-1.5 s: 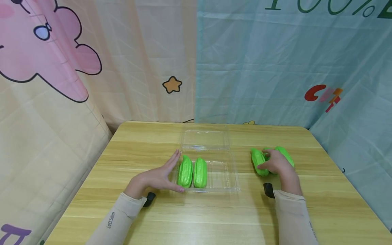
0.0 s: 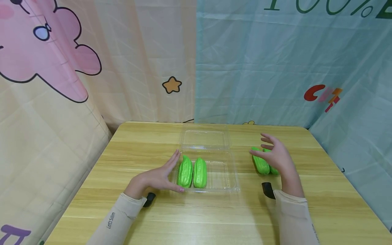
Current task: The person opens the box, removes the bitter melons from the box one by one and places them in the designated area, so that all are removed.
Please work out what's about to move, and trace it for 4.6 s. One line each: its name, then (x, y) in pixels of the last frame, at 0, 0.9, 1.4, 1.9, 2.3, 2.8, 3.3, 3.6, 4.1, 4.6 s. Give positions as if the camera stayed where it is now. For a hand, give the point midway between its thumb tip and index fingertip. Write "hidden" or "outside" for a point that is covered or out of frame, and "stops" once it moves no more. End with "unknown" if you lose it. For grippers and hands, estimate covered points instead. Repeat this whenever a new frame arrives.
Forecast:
right hand: (255, 142) (238, 145) (228, 149) (217, 156) (212, 160) (206, 166) (202, 170) (200, 170) (196, 172) (196, 173)

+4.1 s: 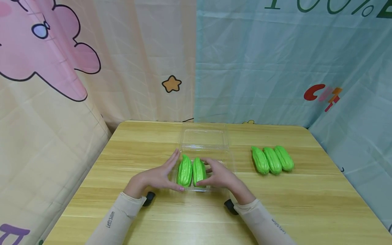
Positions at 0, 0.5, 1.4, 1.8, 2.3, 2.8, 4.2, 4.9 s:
green toy bitter melon: (199, 172) (199, 172) (203, 168) (205, 163) (209, 159) (218, 154) (238, 150) (246, 155)
right hand: (196, 172) (195, 173) (200, 167) (203, 164) (208, 159) (218, 154) (239, 150) (246, 155)

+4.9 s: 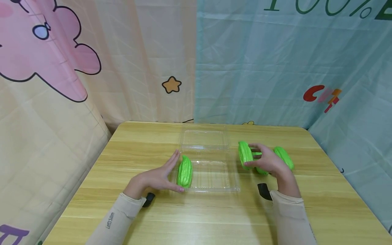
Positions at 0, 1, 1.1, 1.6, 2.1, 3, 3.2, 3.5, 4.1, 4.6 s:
green toy bitter melon: (246, 155) (249, 162) stops
right hand: (245, 155) (250, 161) (250, 162) (248, 161) (248, 160) (238, 148) (237, 148) (233, 149) (218, 156) (212, 160)

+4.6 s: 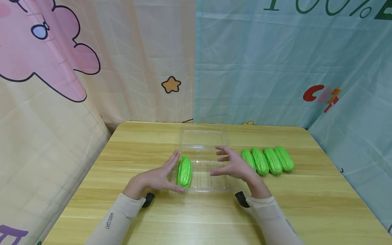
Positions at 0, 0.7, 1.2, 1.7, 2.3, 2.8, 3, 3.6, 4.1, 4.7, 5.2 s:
green toy bitter melon: (185, 172) (185, 172) (185, 172) (185, 172) (185, 172) (186, 173) (186, 173) (186, 173) (188, 171) (190, 169) (197, 161)
right hand: (211, 160) (202, 167) (198, 170) (193, 172) (189, 172) (184, 174) (185, 174) (183, 176) (185, 175) (187, 172) (195, 164)

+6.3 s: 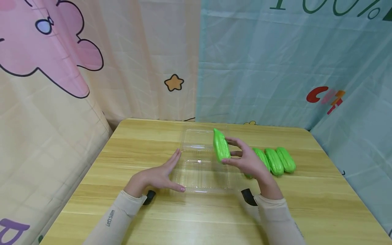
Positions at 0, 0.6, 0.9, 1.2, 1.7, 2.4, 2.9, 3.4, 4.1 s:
green toy bitter melon: (221, 146) (234, 146) (238, 148) (239, 151) (239, 157) (243, 159) (241, 162) (237, 163) (241, 164)
right hand: (222, 150) (236, 148) (239, 149) (240, 152) (239, 157) (242, 160) (240, 163) (237, 166) (240, 154)

